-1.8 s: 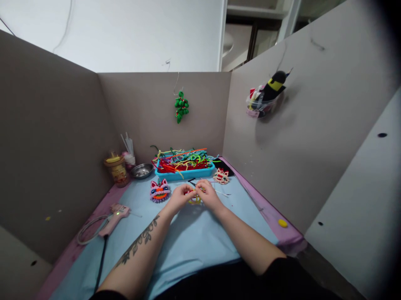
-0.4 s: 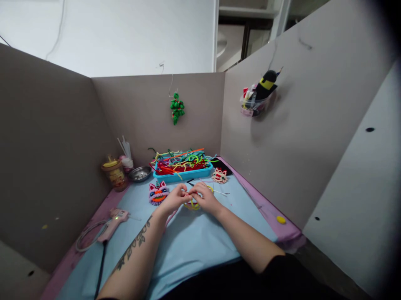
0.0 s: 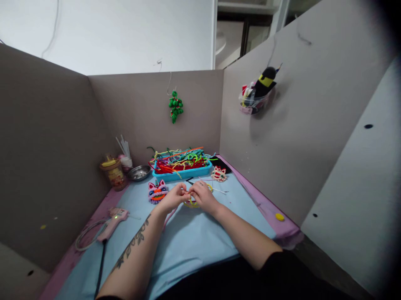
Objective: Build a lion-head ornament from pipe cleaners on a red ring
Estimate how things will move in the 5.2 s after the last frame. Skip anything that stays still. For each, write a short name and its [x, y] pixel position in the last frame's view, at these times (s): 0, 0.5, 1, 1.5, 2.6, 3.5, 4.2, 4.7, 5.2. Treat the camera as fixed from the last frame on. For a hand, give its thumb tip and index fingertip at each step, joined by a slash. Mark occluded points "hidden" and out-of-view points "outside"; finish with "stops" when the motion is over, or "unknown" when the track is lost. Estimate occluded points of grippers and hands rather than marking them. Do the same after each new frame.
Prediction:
red, yellow and pink pipe cleaner frame: [192, 200] [191, 196] [194, 195] [191, 199] [192, 203] [193, 203] [192, 204] [188, 188] [188, 186]
left hand: [191, 197]/[186, 191] [191, 197]/[189, 193] [189, 190]/[191, 189] [191, 189]/[190, 195] [192, 194]/[192, 197] [194, 194]/[192, 197] [192, 194]/[192, 197] [181, 185]/[181, 185] [179, 184]/[180, 185]
right hand: [191, 193]/[189, 195] [193, 191]/[192, 195] [195, 186]/[196, 190] [191, 191]/[194, 193] [193, 193]/[196, 185] [193, 191]/[196, 189] [192, 191]/[199, 185] [198, 178]/[195, 180] [196, 185]/[196, 186]

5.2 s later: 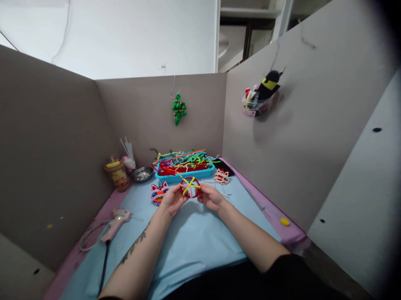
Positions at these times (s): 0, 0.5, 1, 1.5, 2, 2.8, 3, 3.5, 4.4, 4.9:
red, yellow and pink pipe cleaner frame: [190, 188] [191, 188] [190, 188] [190, 193] [191, 191] [189, 194] [189, 195] [191, 192] [194, 201] [194, 200]
left hand: [182, 186]/[183, 187] [182, 185]/[184, 186] [182, 184]/[183, 186] [183, 184]/[184, 189] [182, 183]/[181, 191] [184, 184]/[185, 189] [185, 184]/[185, 190] [185, 184]/[184, 189] [189, 192]/[192, 196] [194, 194]/[193, 197]
right hand: [199, 187]/[199, 188] [200, 186]/[201, 188] [200, 184]/[196, 184] [197, 191]/[195, 190] [199, 186]/[197, 180] [196, 191]/[195, 187] [196, 190]/[196, 189] [198, 188]/[200, 187] [197, 195]/[199, 192] [194, 192]/[195, 192]

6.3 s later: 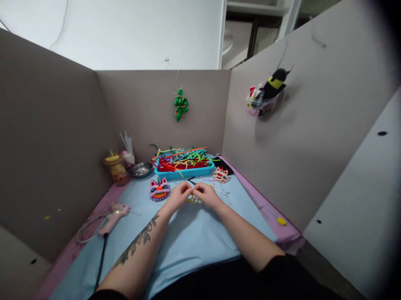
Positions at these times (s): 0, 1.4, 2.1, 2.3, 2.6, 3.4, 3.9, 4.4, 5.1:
right hand: [193, 191]/[194, 193] [195, 190]/[194, 192] [195, 190]/[193, 191] [195, 190]/[193, 192] [194, 190]/[193, 193] [196, 189]/[195, 188] [194, 189]/[193, 190] [194, 189]/[199, 186] [192, 188]/[195, 192]

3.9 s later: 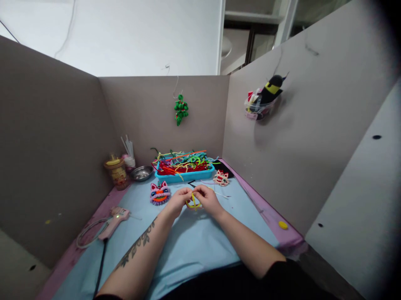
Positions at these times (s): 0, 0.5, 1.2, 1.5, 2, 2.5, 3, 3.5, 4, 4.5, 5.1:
right hand: [195, 193]/[194, 194] [194, 192]/[200, 189] [193, 192]/[196, 196] [193, 193]/[196, 197] [193, 194]/[196, 197] [194, 192]/[197, 195] [194, 193]/[196, 198] [201, 185]/[194, 189] [195, 192]/[196, 195] [198, 186]/[196, 189] [196, 190]/[197, 194]

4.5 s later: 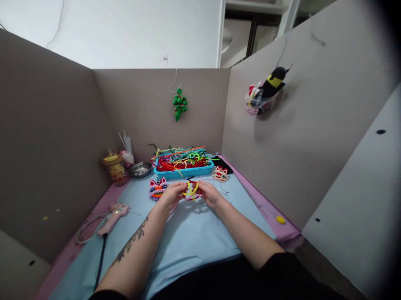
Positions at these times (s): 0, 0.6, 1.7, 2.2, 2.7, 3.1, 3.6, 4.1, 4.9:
red, yellow and pink pipe cleaner frame: [192, 191] [191, 196] [190, 188] [189, 186] [191, 196] [191, 198] [191, 199] [191, 200] [190, 195]
right hand: [197, 182]/[195, 185] [195, 186]/[196, 189] [199, 183]/[195, 184] [195, 187]/[196, 185] [196, 184]/[195, 189] [195, 189]/[198, 192] [194, 189]/[194, 191] [193, 191]/[195, 190] [196, 184]/[195, 189]

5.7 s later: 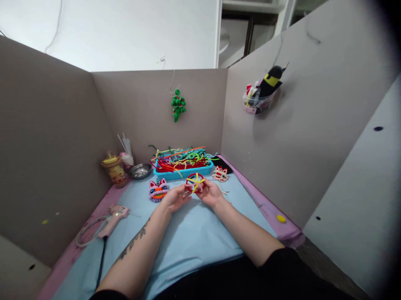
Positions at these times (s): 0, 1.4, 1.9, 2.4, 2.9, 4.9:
red, yellow and pink pipe cleaner frame: [195, 184] [190, 183] [190, 181] [194, 187] [193, 197] [194, 197]
left hand: [186, 186]/[188, 185] [182, 183]/[185, 183] [187, 185]/[187, 186] [188, 189]/[190, 187] [189, 187]/[187, 192] [188, 188]/[191, 193]
right hand: [202, 178]/[204, 183] [195, 184]/[196, 186] [202, 177]/[193, 184] [201, 180]/[200, 184] [195, 188]/[198, 192] [196, 186]/[196, 191]

